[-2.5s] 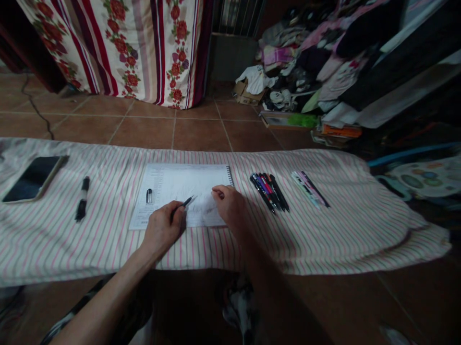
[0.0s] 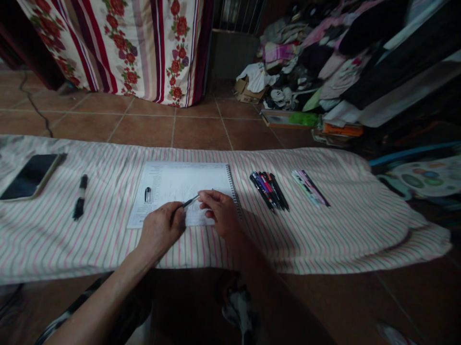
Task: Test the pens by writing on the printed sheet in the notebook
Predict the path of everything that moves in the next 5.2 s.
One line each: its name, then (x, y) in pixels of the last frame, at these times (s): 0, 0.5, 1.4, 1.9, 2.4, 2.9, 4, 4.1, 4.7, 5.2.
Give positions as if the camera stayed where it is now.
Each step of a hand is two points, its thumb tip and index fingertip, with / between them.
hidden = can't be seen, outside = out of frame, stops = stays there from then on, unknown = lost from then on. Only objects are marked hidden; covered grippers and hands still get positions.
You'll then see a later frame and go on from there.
black pen barrel: (182, 206) (176, 207) (175, 210) (179, 209) (179, 208) (179, 208) (178, 208) (179, 208) (178, 207) (170, 201)
thin ink refill: (194, 198) (207, 191) (203, 193) (199, 199) (200, 203) (200, 214) stops
left hand: (181, 209)/(183, 206) (174, 211)/(175, 209) (174, 214)/(174, 211) (178, 213)/(178, 211) (178, 211)/(177, 210) (177, 212)/(177, 210) (173, 212)/(178, 213) (174, 213)/(179, 214) (171, 214)/(172, 206) (163, 203)/(164, 197)
right hand: (200, 193)/(199, 195) (217, 186)/(217, 187) (212, 189)/(212, 190) (209, 194)/(209, 199) (211, 196)/(211, 201) (220, 193)/(218, 197) (187, 208)/(183, 200) (186, 209)/(182, 200) (196, 198)/(197, 205) (193, 200)/(195, 208)

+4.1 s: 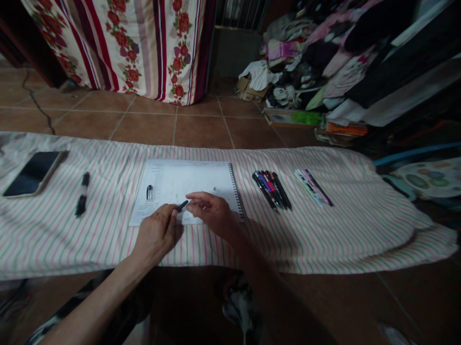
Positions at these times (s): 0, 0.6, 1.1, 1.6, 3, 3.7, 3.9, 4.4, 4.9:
black pen barrel: (181, 206) (180, 206) (172, 199) (159, 189) (174, 185) (173, 186) (173, 186) (174, 187) (172, 194)
thin ink refill: (203, 212) (203, 212) (203, 212) (203, 212) (203, 212) (205, 216) (205, 215) (211, 199) (227, 186)
left hand: (176, 211)/(180, 212) (173, 212)/(174, 204) (165, 201)/(166, 195) (152, 186)/(155, 187) (178, 187)/(176, 185) (177, 189)/(174, 184) (177, 189)/(173, 184) (173, 188)/(176, 181) (168, 194)/(179, 191)
right hand: (188, 207)/(184, 199) (198, 196)/(199, 204) (196, 198)/(197, 207) (210, 193)/(210, 196) (224, 185)/(221, 187) (196, 216)/(198, 218) (198, 214)/(200, 216) (203, 199)/(201, 197) (218, 187)/(214, 180)

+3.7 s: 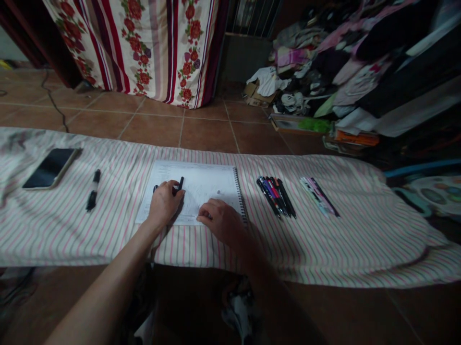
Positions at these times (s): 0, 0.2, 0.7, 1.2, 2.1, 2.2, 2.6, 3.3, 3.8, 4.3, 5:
black pen barrel: (179, 187) (178, 187) (180, 188) (177, 195) (182, 204) (183, 202) (183, 187) (186, 187) (194, 194) (195, 195) (198, 197)
thin ink refill: (210, 218) (210, 217) (217, 202) (231, 190) (241, 183) (243, 182) (246, 182) (247, 179) (250, 179) (249, 180) (240, 181)
left hand: (182, 190)/(179, 185) (182, 190)/(179, 185) (179, 189)/(181, 182) (173, 195)/(184, 192) (175, 198)/(182, 196) (174, 198)/(181, 197) (173, 188)/(180, 185) (181, 194)/(184, 190) (188, 200)/(192, 198) (189, 201)/(193, 198) (192, 202)/(195, 201)
right hand: (200, 218)/(201, 220) (202, 216)/(203, 218) (208, 201)/(205, 200) (223, 191)/(219, 184) (228, 181)/(228, 181) (230, 180)/(230, 180) (234, 180)/(234, 180) (238, 178)/(234, 178) (241, 178)/(233, 180) (236, 179)/(228, 182) (228, 182)/(221, 184)

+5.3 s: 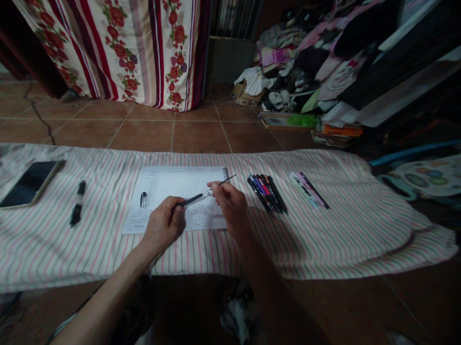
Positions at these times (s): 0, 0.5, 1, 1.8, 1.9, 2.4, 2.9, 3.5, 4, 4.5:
black pen barrel: (187, 201) (187, 202) (188, 202) (187, 203) (187, 203) (177, 203) (154, 202) (159, 203) (164, 202) (160, 204)
thin ink refill: (222, 183) (221, 182) (219, 184) (219, 184) (220, 183) (226, 183) (194, 278) (208, 206) (211, 195) (213, 194)
left hand: (180, 207)/(185, 205) (181, 207)/(185, 205) (183, 208)/(189, 201) (182, 209)/(189, 206) (182, 209)/(189, 207) (169, 210)/(178, 205) (148, 210)/(157, 200) (153, 210)/(161, 200) (160, 210)/(167, 201) (167, 209)/(170, 203)
right hand: (213, 184)/(207, 187) (213, 184)/(205, 187) (212, 185)/(204, 190) (212, 184)/(205, 189) (212, 184)/(205, 188) (219, 182)/(213, 186) (190, 271)/(186, 282) (197, 212)/(189, 218) (203, 197)/(193, 202) (207, 196)/(195, 199)

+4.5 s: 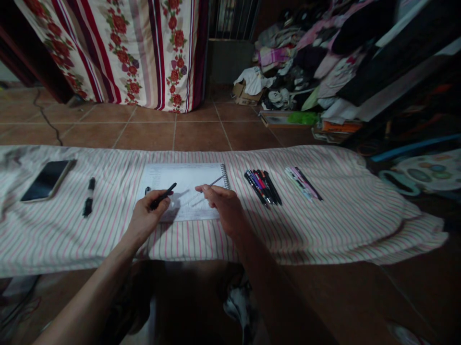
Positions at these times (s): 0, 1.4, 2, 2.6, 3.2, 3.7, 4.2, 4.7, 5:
black pen barrel: (164, 196) (166, 197) (179, 203) (180, 203) (183, 206) (177, 202) (183, 210) (178, 215) (177, 209)
thin ink refill: (210, 185) (212, 184) (223, 179) (220, 180) (204, 187) hidden hidden hidden hidden
silver pen tip cone: (206, 187) (206, 187) (206, 187) (206, 187) (206, 187) (206, 187) (206, 187) (203, 186) (197, 185)
left hand: (170, 200)/(172, 195) (176, 197)/(176, 204) (184, 204)/(187, 206) (185, 204)/(187, 207) (191, 206)/(192, 212) (183, 201)/(186, 205) (190, 212)/(189, 215) (187, 214)/(188, 215) (184, 210)/(185, 212)
right hand: (205, 186)/(195, 190) (207, 185)/(198, 186) (218, 180)/(208, 181) (213, 182)/(203, 183) (197, 191)/(190, 191) (213, 184)/(209, 180) (213, 188)/(209, 182) (209, 188)/(205, 187) (202, 186)/(201, 187)

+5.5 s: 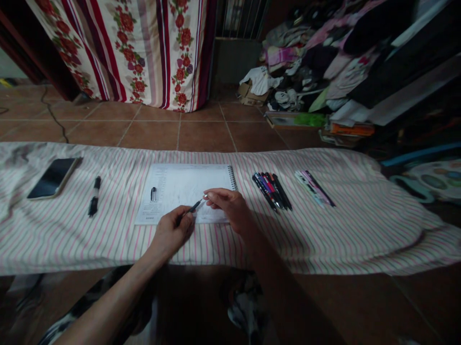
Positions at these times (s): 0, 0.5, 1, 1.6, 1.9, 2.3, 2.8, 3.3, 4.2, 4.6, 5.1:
black pen barrel: (189, 213) (188, 216) (201, 246) (180, 248) (164, 223) (165, 210) (173, 213) (161, 204) (173, 210) (182, 213) (183, 214)
silver pen tip cone: (205, 196) (213, 191) hidden hidden hidden hidden hidden hidden hidden (202, 202) (200, 203)
left hand: (195, 214)/(196, 215) (194, 218)/(196, 219) (209, 250)/(211, 260) (186, 249)/(195, 258) (165, 225)/(174, 228) (168, 213)/(173, 211) (181, 214)/(182, 217) (168, 205)/(169, 205) (178, 212)/(181, 213) (184, 216)/(187, 215) (185, 217)/(187, 215)
right hand: (209, 193)/(204, 193) (215, 189)/(212, 191) (207, 183)/(206, 186) (175, 255)/(174, 259) (190, 211)/(194, 220) (195, 202)/(197, 208) (202, 194)/(200, 201) (191, 213)/(192, 222) (206, 194)/(206, 202) (204, 196)/(202, 202) (203, 200)/(199, 205)

